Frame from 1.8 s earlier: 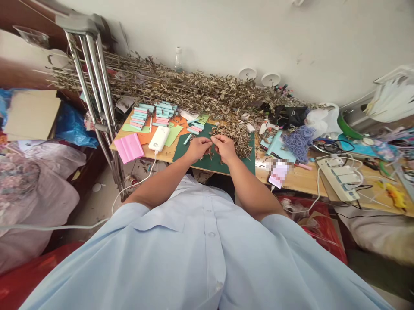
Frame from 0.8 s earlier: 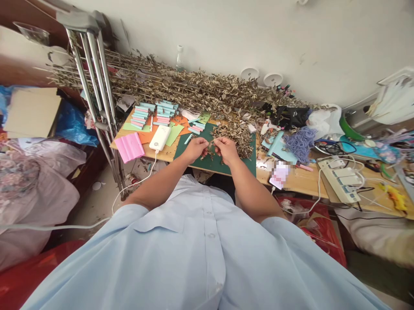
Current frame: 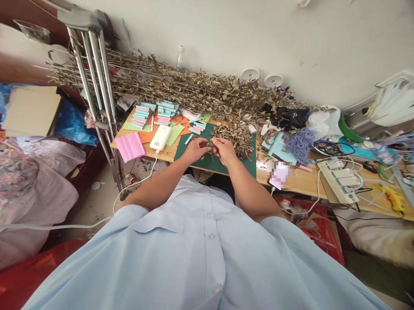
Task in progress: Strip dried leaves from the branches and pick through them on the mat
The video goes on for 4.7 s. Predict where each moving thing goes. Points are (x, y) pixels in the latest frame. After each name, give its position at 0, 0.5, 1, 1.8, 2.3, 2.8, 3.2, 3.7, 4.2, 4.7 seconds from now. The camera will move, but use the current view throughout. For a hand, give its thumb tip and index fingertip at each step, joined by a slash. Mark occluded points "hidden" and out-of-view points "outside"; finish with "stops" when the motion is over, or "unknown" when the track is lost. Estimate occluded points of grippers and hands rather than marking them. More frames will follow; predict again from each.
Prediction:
dried leafy sprig: (212, 146) (210, 148) (209, 149) (210, 147) (211, 146) (212, 147) (213, 148) (214, 143) (225, 146) hidden
right hand: (211, 138)/(212, 143) (210, 143)/(214, 148) (208, 146)/(213, 150) (209, 144)/(209, 145) (213, 140)/(213, 142) (211, 142)/(210, 146) (213, 142)/(212, 147) (218, 138)/(218, 143) (227, 139)/(225, 144) (211, 177)/(211, 180)

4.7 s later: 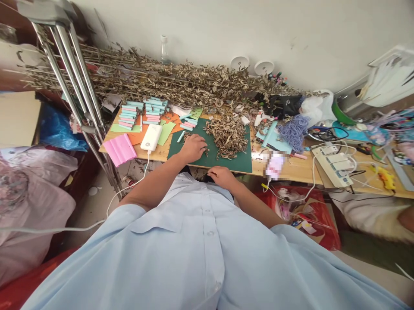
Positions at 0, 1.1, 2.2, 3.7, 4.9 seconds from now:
left hand: (204, 149)/(207, 148) (203, 151)/(206, 151) (212, 152)/(214, 151) (212, 139)/(215, 142) (214, 141)/(215, 145)
right hand: (207, 174)/(207, 177) (219, 139)/(215, 137) (223, 142)/(222, 139) (220, 139)/(218, 141) (218, 138)/(217, 141)

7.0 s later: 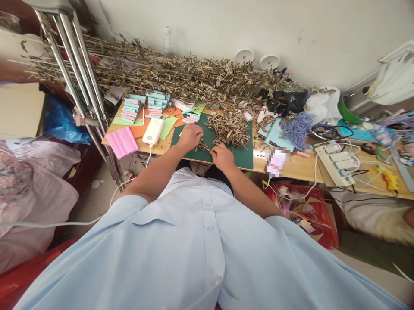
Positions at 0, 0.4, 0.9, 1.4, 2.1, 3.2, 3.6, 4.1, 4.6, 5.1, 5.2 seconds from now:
dried leafy sprig: (206, 147) (212, 141) (214, 141) (214, 141) (217, 141) (217, 140) (217, 142) (209, 170) hidden hidden hidden
left hand: (201, 134)/(203, 136) (210, 140)/(212, 140) (212, 141)/(213, 139) (212, 140)/(213, 144) (212, 139)/(212, 141) (214, 141)/(213, 142) (205, 132)/(205, 134) (206, 136)/(206, 134) (206, 143)/(209, 142) (215, 140)/(218, 136) (215, 138)/(217, 138)
right hand: (212, 152)/(211, 152) (215, 142)/(212, 142) (216, 140)/(214, 142) (216, 139)/(215, 142) (222, 136)/(221, 140) (223, 133)/(221, 136) (220, 140)/(219, 142) (212, 169)/(207, 169) (224, 146)/(224, 144) (223, 140)/(221, 142) (224, 140)/(222, 142)

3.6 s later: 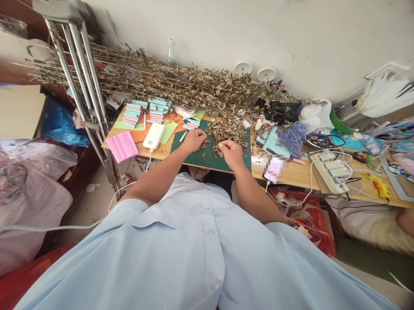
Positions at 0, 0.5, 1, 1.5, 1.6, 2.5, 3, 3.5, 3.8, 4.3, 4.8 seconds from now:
dried leafy sprig: (217, 148) (208, 175) hidden hidden hidden hidden hidden hidden hidden hidden hidden
dried leafy sprig: hidden hidden (221, 151) (218, 147) (218, 147) (220, 148) (217, 145) (216, 146) (225, 144) (238, 154) hidden
left hand: (205, 138)/(205, 140) (205, 142)/(205, 140) (206, 148)/(209, 148) (214, 146)/(217, 142) (214, 144)/(216, 144) (207, 146)/(206, 147) (216, 145)/(215, 144) (214, 147)/(214, 146) (204, 141)/(207, 141) (200, 147)/(207, 144) (207, 148)/(209, 146)
right hand: (219, 146)/(218, 148) (211, 175)/(207, 175) (223, 152)/(223, 150) (223, 146)/(221, 148) (223, 146)/(221, 148) (222, 148)/(222, 149) (217, 145)/(219, 143) (218, 145)/(219, 141) (220, 150)/(218, 148) (236, 156)/(236, 155) (230, 144)/(230, 137)

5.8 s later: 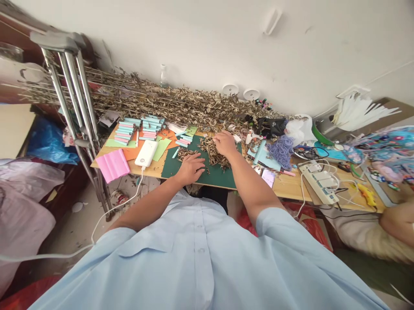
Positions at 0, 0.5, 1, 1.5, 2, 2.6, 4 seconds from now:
dried leafy sprig: (212, 139) (221, 135) (216, 147) (212, 150) (213, 151) (214, 151) (213, 155)
left hand: (203, 170)/(206, 169) (200, 158)/(203, 156) (214, 145)/(211, 151) (203, 144)/(201, 149) (200, 145)/(199, 150) (198, 145)/(197, 149) (213, 158)/(212, 161)
right hand: (215, 140)/(212, 142) (226, 136)/(222, 134) (219, 148)/(218, 145) (216, 154)/(216, 149) (219, 151)/(218, 151) (221, 148)/(221, 145) (215, 147)/(213, 149)

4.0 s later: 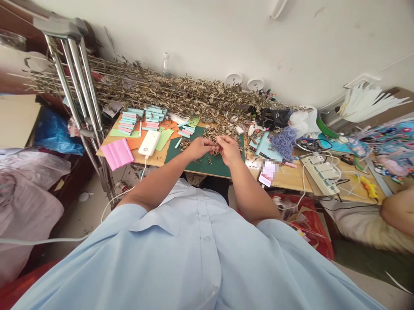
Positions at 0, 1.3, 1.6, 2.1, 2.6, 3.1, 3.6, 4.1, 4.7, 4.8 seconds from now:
dried leafy sprig: (215, 144) (211, 143) (208, 142) (199, 152) (205, 149) (207, 150) (209, 151) (206, 157) hidden hidden
left hand: (215, 148)/(214, 150) (206, 140)/(203, 142) (201, 138)/(197, 141) (201, 140)/(198, 142) (204, 143)/(200, 145) (206, 151)/(205, 154) (206, 150)/(203, 153) (197, 143)/(199, 142) (200, 153)/(202, 149) (201, 155)/(202, 151)
right hand: (217, 136)/(215, 139) (222, 138)/(220, 139) (217, 143)/(215, 143) (203, 160)/(202, 161) (208, 150)/(207, 152) (207, 148)/(209, 152) (212, 144)/(212, 148) (207, 157)/(208, 160) (209, 168)/(206, 170) (213, 156)/(210, 157)

